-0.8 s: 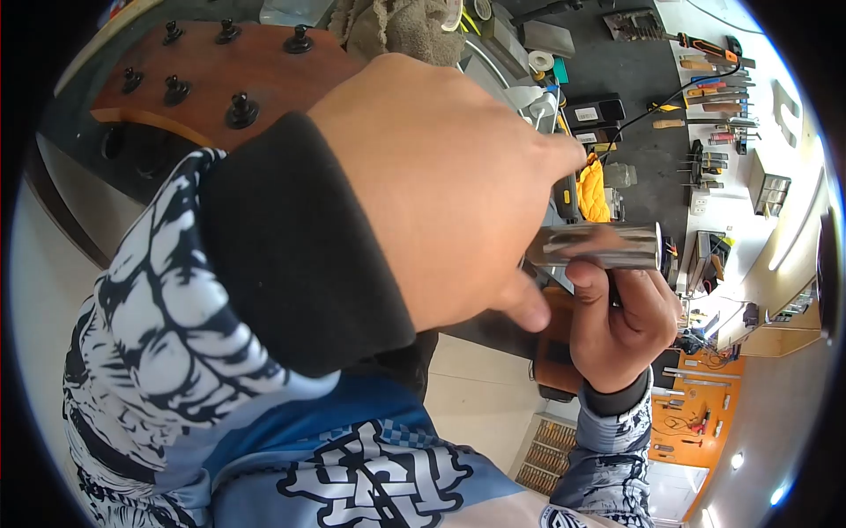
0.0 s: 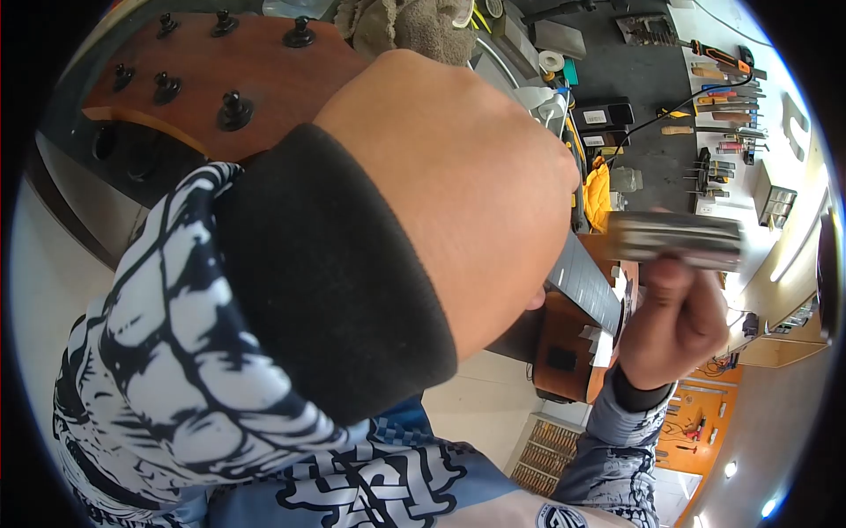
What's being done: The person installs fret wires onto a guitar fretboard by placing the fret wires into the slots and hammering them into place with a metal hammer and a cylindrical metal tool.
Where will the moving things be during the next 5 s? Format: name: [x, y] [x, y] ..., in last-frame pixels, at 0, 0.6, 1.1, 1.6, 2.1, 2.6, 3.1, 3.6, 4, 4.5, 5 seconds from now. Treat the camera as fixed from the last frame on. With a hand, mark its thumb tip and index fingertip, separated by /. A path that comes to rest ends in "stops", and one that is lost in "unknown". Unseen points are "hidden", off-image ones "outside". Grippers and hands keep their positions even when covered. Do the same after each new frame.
cylindrical metal fret hammer: [668, 240] [610, 236] [611, 255] [603, 255] [603, 259] [664, 227] [606, 207] [622, 194] [605, 190] [644, 199] [606, 192]
left hand: [492, 274]/[509, 198] [488, 274]/[507, 195] [498, 276]/[519, 189] [496, 281]/[513, 195] [496, 284]/[518, 198] [491, 274]/[513, 187] [492, 279]/[516, 189] [494, 273]/[554, 126] [488, 280]/[551, 108] [495, 270]/[540, 165] [488, 268]/[538, 132]
right hand: [651, 245]/[640, 236] [590, 249]/[585, 250] [588, 265]/[589, 258] [584, 269]/[584, 260] [584, 271]/[586, 254] [640, 231]/[628, 245] [602, 220]/[599, 220] [606, 206]/[600, 213] [579, 205]/[584, 201] [614, 204]/[615, 192] [585, 202]/[589, 194]

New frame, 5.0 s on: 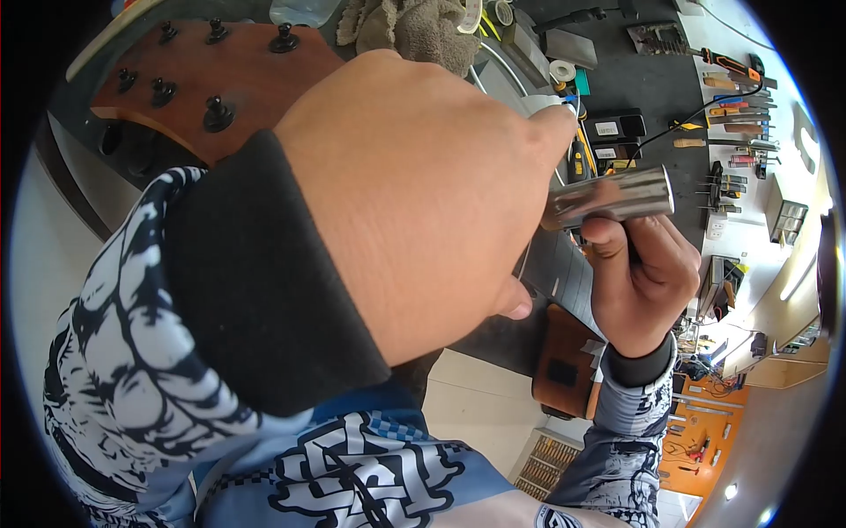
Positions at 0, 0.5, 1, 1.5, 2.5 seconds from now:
cylindrical metal fret hammer: [607, 198] [607, 204] [601, 183] [652, 192] [622, 185]
left hand: [479, 276]/[534, 135] [473, 274]/[536, 117] [479, 283]/[558, 141] [473, 297]/[516, 180] [486, 278]/[540, 126]
right hand: [584, 208]/[589, 201] [580, 212]/[586, 202] [586, 200]/[591, 184] [656, 211]/[653, 183] [581, 184]/[604, 180]

